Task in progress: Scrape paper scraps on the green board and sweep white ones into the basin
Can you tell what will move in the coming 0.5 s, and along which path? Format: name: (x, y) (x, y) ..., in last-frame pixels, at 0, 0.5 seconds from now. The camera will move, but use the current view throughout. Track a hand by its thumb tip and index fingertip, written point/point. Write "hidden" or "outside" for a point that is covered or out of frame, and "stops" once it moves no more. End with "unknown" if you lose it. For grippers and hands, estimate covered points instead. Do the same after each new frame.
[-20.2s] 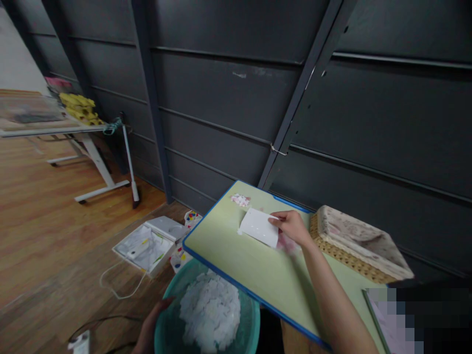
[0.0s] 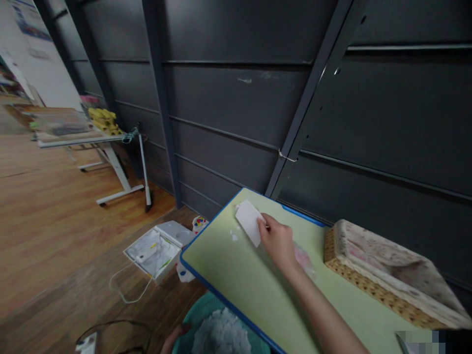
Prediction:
white scraper card: (250, 221) (238, 231)
right hand: (261, 220)/(257, 216) (246, 246)/(245, 238)

